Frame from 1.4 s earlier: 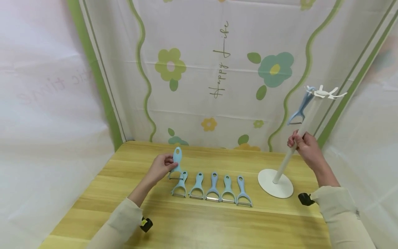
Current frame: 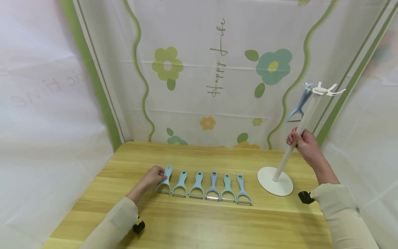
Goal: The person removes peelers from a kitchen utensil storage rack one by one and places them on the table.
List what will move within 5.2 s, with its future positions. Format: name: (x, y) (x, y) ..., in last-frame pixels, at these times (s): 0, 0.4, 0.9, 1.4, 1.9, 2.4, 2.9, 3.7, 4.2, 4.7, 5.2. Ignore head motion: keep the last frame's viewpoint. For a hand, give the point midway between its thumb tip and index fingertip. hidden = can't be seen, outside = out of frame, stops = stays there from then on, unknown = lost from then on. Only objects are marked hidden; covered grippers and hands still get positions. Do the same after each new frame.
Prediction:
left hand: (165, 179) (164, 182) (166, 181) (167, 179) (167, 178) (166, 178) (170, 165) (244, 134) (285, 108) (302, 101) (305, 105)
right hand: (294, 135) (294, 134) (301, 128) stops

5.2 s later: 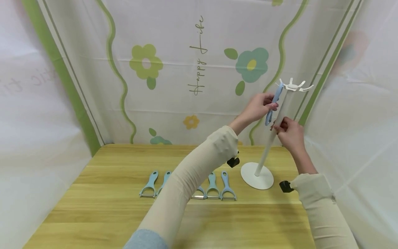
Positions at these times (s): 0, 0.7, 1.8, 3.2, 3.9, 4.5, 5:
blue peeler: (274, 104) (267, 99) (231, 110) (191, 139) (172, 151) (156, 158) (142, 167)
left hand: (281, 102) (272, 97) (234, 110) (194, 140) (175, 152) (159, 159) (144, 167)

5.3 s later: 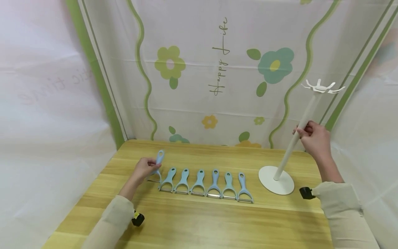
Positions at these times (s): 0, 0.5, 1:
blue peeler: (157, 166) (153, 172) (154, 177)
left hand: (158, 166) (153, 173) (154, 178)

